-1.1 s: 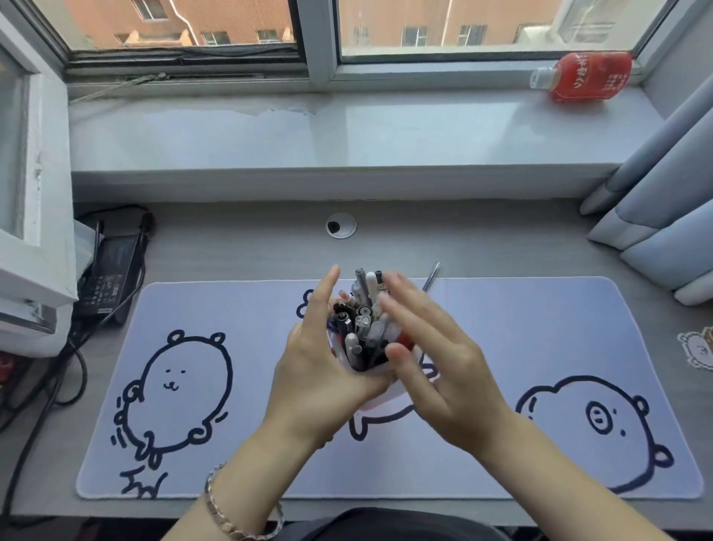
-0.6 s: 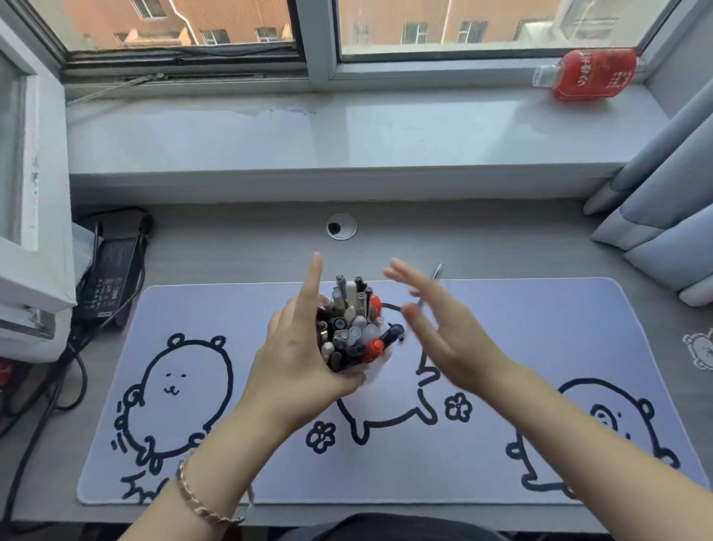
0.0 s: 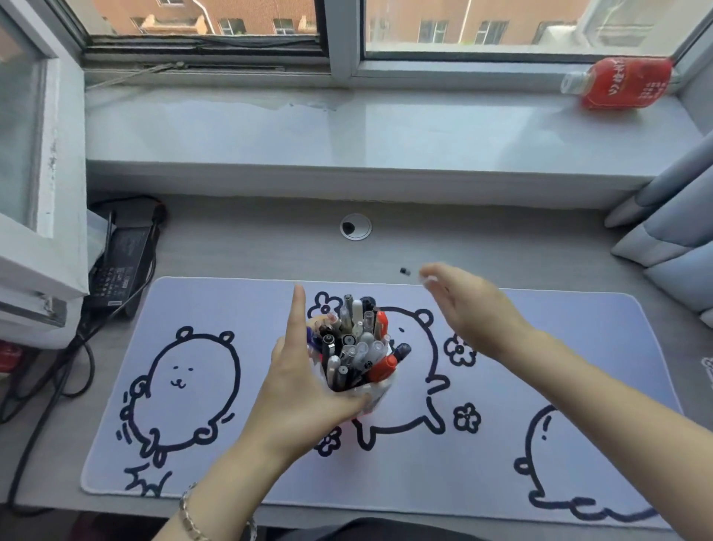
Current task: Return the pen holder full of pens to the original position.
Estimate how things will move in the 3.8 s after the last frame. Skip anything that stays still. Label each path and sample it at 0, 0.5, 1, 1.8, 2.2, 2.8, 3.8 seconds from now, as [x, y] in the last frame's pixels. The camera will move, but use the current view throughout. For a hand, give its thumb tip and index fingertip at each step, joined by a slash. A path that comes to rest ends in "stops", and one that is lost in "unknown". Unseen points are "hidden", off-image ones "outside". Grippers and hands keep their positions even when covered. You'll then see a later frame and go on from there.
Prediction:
white pen holder full of pens: [356, 359] [390, 371] [376, 363] [364, 360] [370, 363] [374, 363] [268, 236]
clear gel pen with black tip: [429, 278] [382, 312] [384, 320] [457, 351] [451, 361] hidden hidden
left hand: [390, 392]/[302, 275] [409, 403]/[364, 286] [398, 399]/[335, 280] [384, 389]/[334, 284] [395, 401]/[361, 304] [402, 408]/[362, 303] [260, 263]/[257, 190]
right hand: [425, 283]/[417, 277] [357, 322]/[374, 336] [353, 326]/[367, 328] [468, 352]/[453, 351] [446, 347]/[406, 369] [378, 380]/[384, 282] [408, 289]/[403, 289]

